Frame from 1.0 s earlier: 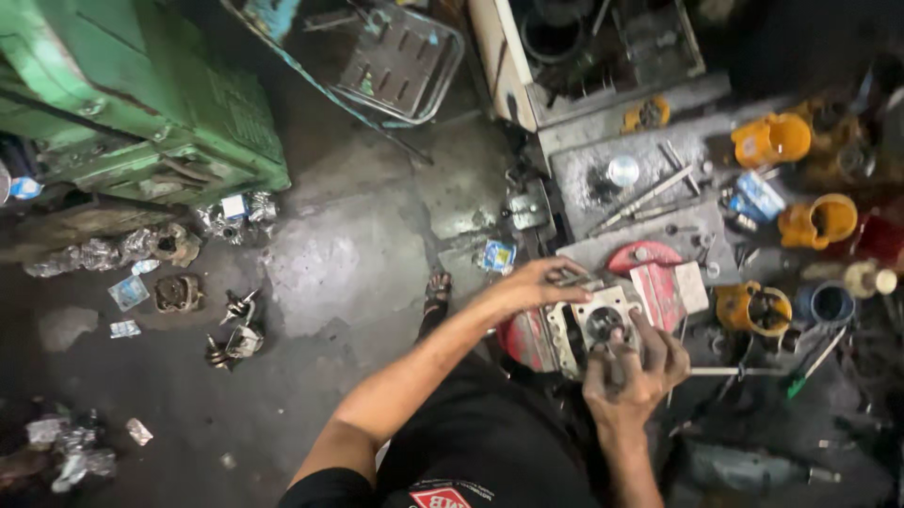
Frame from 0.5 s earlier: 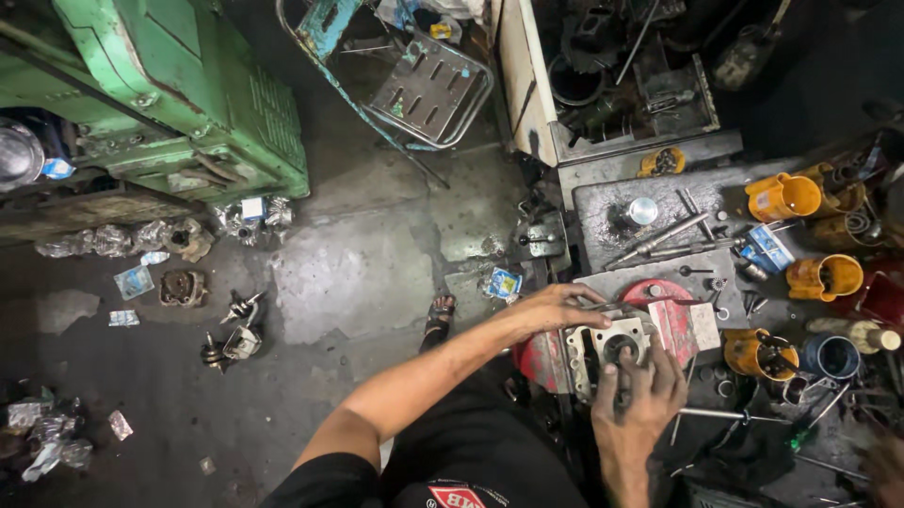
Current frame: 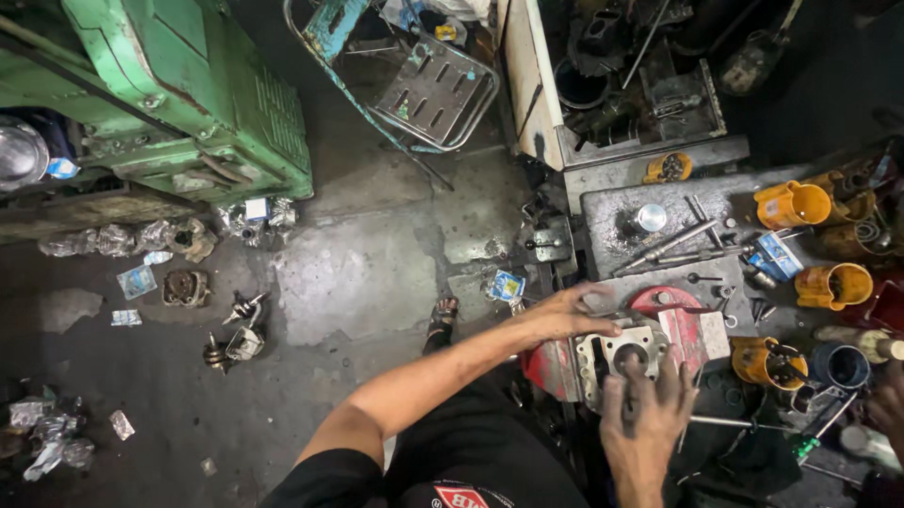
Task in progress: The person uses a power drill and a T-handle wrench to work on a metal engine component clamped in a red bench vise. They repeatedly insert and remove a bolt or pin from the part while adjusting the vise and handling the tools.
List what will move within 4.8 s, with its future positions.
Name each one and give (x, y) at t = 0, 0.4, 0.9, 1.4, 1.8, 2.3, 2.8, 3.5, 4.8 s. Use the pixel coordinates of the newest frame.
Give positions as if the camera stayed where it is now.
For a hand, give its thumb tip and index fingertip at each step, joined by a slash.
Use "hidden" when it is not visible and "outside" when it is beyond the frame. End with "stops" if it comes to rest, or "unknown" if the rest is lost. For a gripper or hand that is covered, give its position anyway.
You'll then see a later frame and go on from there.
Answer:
left hand: (616, 337)/(609, 300) (622, 337)/(591, 283) (634, 332)/(604, 287) (641, 334)/(613, 292) (626, 297)/(616, 277) (365, 325)/(360, 329) (311, 259)/(316, 274) (314, 181)/(316, 197) (368, 208)/(396, 210)
right hand: (611, 383)/(628, 362) (628, 397)/(655, 379) (623, 379)/(641, 364) (648, 385)/(673, 365) (634, 369)/(659, 350) (523, 301)/(538, 283) (411, 200)/(415, 199) (392, 128)/(395, 139) unknown

